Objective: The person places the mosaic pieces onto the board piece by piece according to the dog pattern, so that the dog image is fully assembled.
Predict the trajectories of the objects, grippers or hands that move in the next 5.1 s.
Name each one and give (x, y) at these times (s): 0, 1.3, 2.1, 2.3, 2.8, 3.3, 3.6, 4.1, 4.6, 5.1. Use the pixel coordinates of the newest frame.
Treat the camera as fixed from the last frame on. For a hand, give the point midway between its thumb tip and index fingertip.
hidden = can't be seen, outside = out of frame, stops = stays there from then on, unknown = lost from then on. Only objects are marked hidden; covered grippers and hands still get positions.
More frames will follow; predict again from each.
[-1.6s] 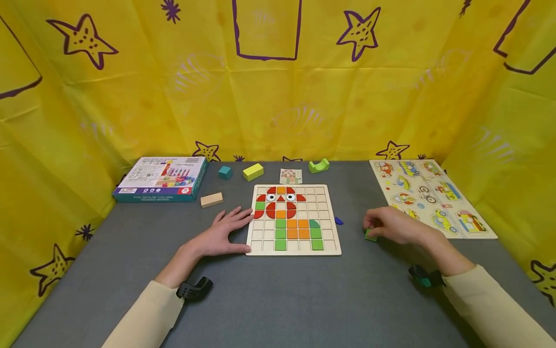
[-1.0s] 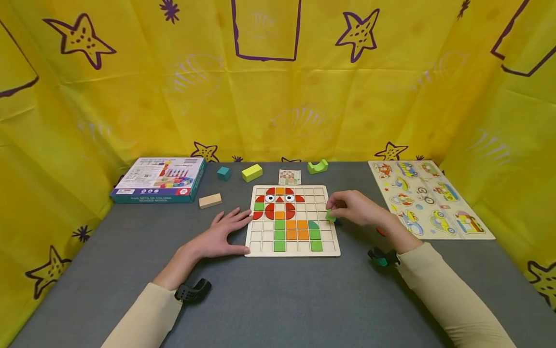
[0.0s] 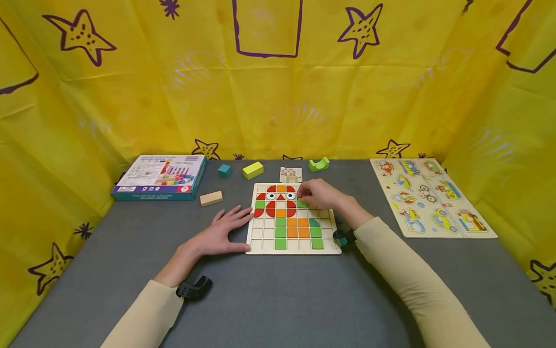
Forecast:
red quarter-circle mosaic tile: (384, 230) (384, 230) (384, 230) (384, 228) (383, 229) (381, 232) (364, 228) (328, 220) (308, 211) (304, 213)
right hand: (296, 201) (336, 205) (377, 226) (380, 232) (381, 233) (376, 233) (360, 228) (324, 219) (303, 211) (299, 212)

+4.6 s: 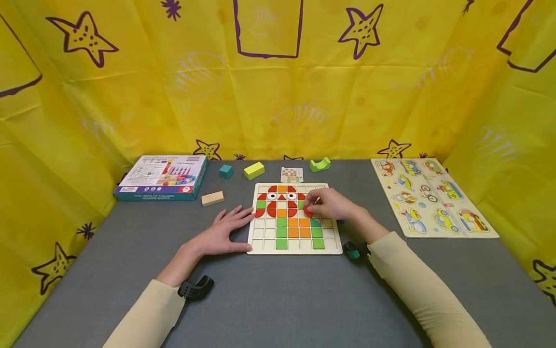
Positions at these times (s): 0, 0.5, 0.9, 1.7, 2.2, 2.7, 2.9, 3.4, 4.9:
small dark blue mosaic tile: (340, 220) (340, 220) (340, 220) (340, 220) (340, 220) (340, 220) (339, 220) (340, 221) (326, 224)
right hand: (304, 210) (300, 212) (299, 214) (312, 210) (334, 215) (338, 222) (337, 223) (337, 226) (324, 227)

